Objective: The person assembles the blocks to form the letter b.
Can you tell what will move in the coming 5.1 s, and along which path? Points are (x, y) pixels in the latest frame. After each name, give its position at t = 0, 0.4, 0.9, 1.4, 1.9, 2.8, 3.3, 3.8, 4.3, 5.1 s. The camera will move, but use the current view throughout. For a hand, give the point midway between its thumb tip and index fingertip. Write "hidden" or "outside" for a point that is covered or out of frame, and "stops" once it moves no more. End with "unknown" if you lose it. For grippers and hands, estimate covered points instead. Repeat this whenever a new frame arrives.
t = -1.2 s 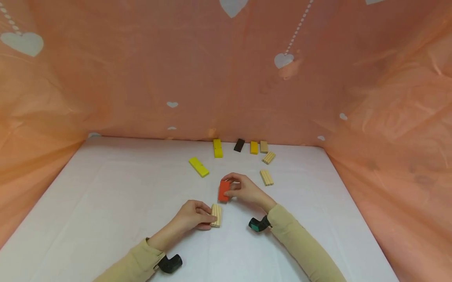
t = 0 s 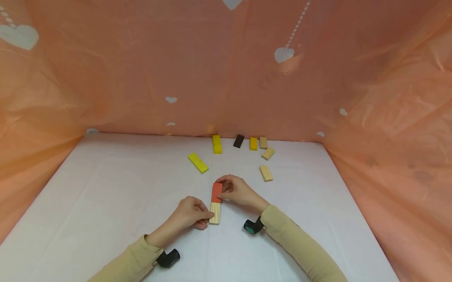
right hand: (213, 190) (214, 190) (215, 192) (214, 192) (214, 191) (207, 163) (199, 165) (194, 164) (195, 164) (198, 168)

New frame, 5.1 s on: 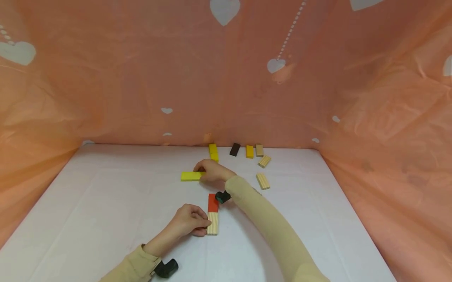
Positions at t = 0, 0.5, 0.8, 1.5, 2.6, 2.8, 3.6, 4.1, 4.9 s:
long yellow block: (193, 176) (193, 178) (194, 180) (206, 167) (217, 179) (215, 180) stops
right hand: (195, 176) (194, 177) (193, 179) (205, 166) (216, 174) (214, 175) (213, 177) stops

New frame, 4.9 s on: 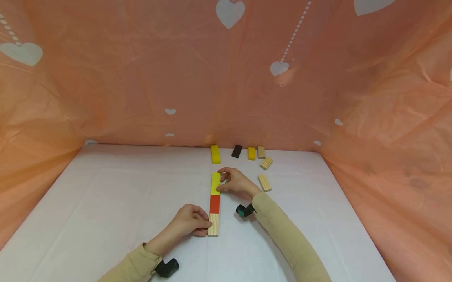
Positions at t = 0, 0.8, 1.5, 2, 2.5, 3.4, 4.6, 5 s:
right hand: (214, 181) (221, 155) (216, 154) (214, 155) (213, 157) (216, 162) (220, 157) (220, 159)

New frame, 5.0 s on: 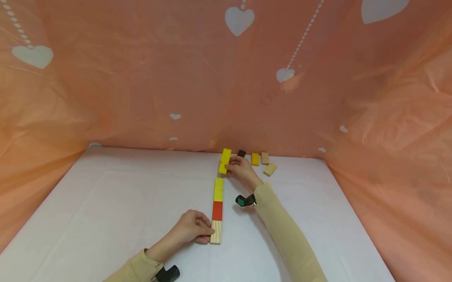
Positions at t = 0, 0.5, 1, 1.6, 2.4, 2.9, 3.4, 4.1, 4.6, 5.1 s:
right hand: (223, 164) (223, 165) (221, 167) (220, 165) (219, 166) (219, 166) (224, 161) (252, 160) (266, 177) (264, 184)

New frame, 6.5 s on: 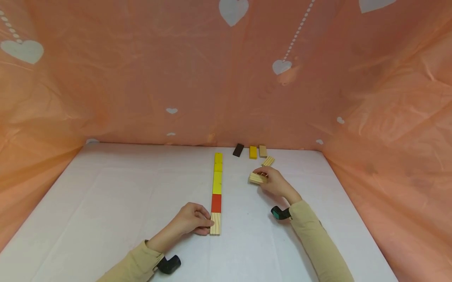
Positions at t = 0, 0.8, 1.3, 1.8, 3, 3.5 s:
plain wooden block: (257, 179) (237, 181) (234, 186) stops
right hand: (255, 179) (235, 182) (230, 187) (227, 188) (227, 187) (234, 178)

